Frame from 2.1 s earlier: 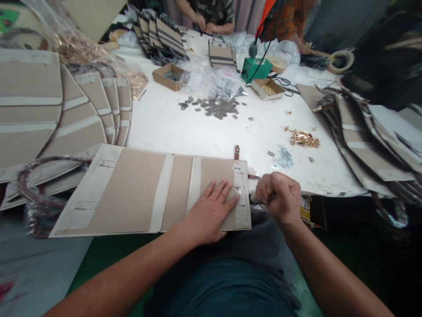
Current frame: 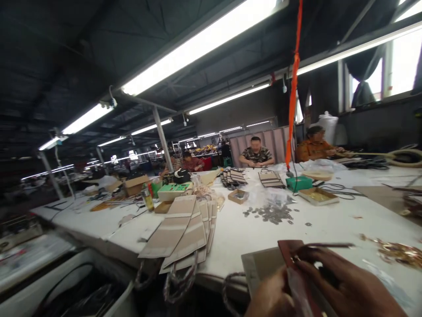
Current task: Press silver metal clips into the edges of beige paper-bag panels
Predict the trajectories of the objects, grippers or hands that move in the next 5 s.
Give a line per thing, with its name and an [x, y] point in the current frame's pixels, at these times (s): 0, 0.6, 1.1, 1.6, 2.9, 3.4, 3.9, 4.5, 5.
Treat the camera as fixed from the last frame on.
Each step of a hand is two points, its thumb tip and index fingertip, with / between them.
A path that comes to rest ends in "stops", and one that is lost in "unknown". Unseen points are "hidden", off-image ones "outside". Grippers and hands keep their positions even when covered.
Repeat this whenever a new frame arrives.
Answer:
beige and burgundy bag panel with gold clasp: [284, 277] [282, 282] [286, 288] [290, 294] [286, 250] [289, 236] [305, 250] [300, 240] [309, 262]
left hand: [309, 293]/[316, 268] [284, 299]/[285, 280] unknown

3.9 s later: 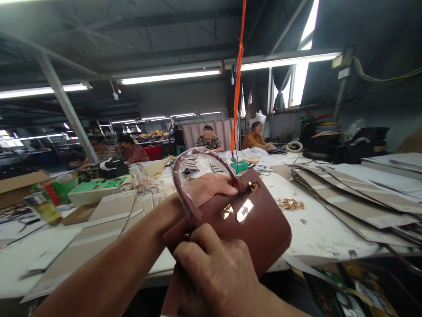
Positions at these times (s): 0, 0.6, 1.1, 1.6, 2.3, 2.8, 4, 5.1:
beige and burgundy bag panel with gold clasp: [234, 233] [229, 226] [237, 243] [227, 261] [230, 274] [228, 264] [229, 262] [232, 259]
tape-wrapped pressing tool: hidden hidden hidden [273, 261] [232, 226] [224, 224] [219, 229] hidden
left hand: [240, 193]/[248, 190] [230, 177]/[236, 174] [200, 199]/[209, 191] [199, 217]/[211, 217] [210, 234]/[211, 235] [222, 252]/[215, 243] [221, 248]/[219, 248] [198, 232]/[213, 228]
right hand: [185, 266]/[178, 257] [193, 276]/[183, 265] [190, 239]/[185, 219] [248, 209]/[249, 206] [223, 201]/[224, 203] [216, 201]/[218, 204] [209, 209]/[211, 212] [216, 266]/[219, 243]

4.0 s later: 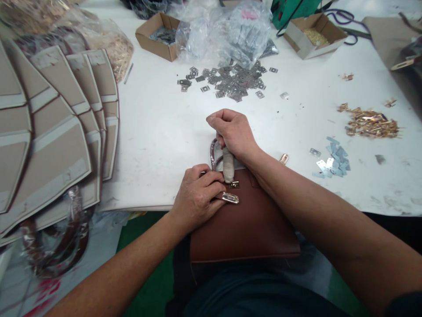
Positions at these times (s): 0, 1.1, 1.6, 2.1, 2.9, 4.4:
beige and burgundy bag panel with gold clasp: [244, 222] hidden hidden hidden [329, 270] [307, 260]
tape-wrapped pressing tool: [228, 164] hidden hidden hidden [387, 298] [283, 244]
right hand: [209, 118]/[212, 126] outside unknown

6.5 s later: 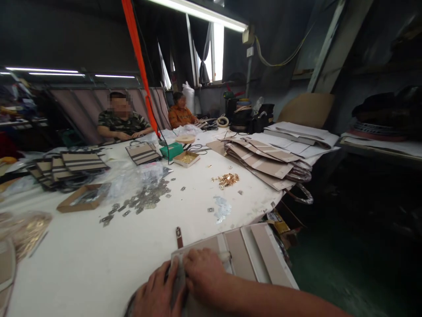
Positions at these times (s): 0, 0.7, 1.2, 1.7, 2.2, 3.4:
beige and burgundy bag panel with gold clasp: [237, 269] [230, 298] [225, 307] outside [231, 315] [218, 308]
tape-wrapped pressing tool: [223, 257] hidden hidden hidden hidden [164, 272]
small silver metal clip: hidden [219, 227] [195, 251] [180, 264] [180, 264] [181, 280]
left hand: [177, 288]/[177, 264] [182, 296]/[177, 265] [185, 296]/[177, 268] [185, 297]/[178, 268] [176, 268]/[174, 268] [181, 264]/[173, 275]
right hand: [185, 282]/[184, 268] [223, 226]/[222, 227] [200, 252]/[200, 254] [186, 267]/[185, 269] [187, 267]/[189, 267] [156, 244]/[173, 255]

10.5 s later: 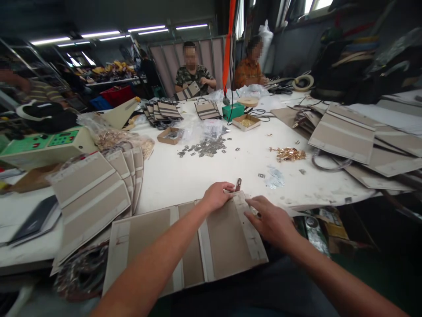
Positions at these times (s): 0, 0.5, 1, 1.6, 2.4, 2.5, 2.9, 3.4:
beige bag panel with white strips: [188, 248] [182, 250] [179, 240] [179, 238] [176, 238] [175, 240] stops
small silver metal clip: hidden hidden hidden hidden [273, 179] [272, 180] [233, 194] [233, 197]
left hand: [232, 196]/[235, 188] [230, 210]/[231, 199] stops
right hand: [253, 216]/[249, 208] [241, 206]/[238, 196] [240, 204]/[237, 194] [241, 204]/[237, 194] [272, 180]/[273, 178] [273, 179]/[276, 178] [235, 193]/[238, 194] [236, 195]/[238, 197]

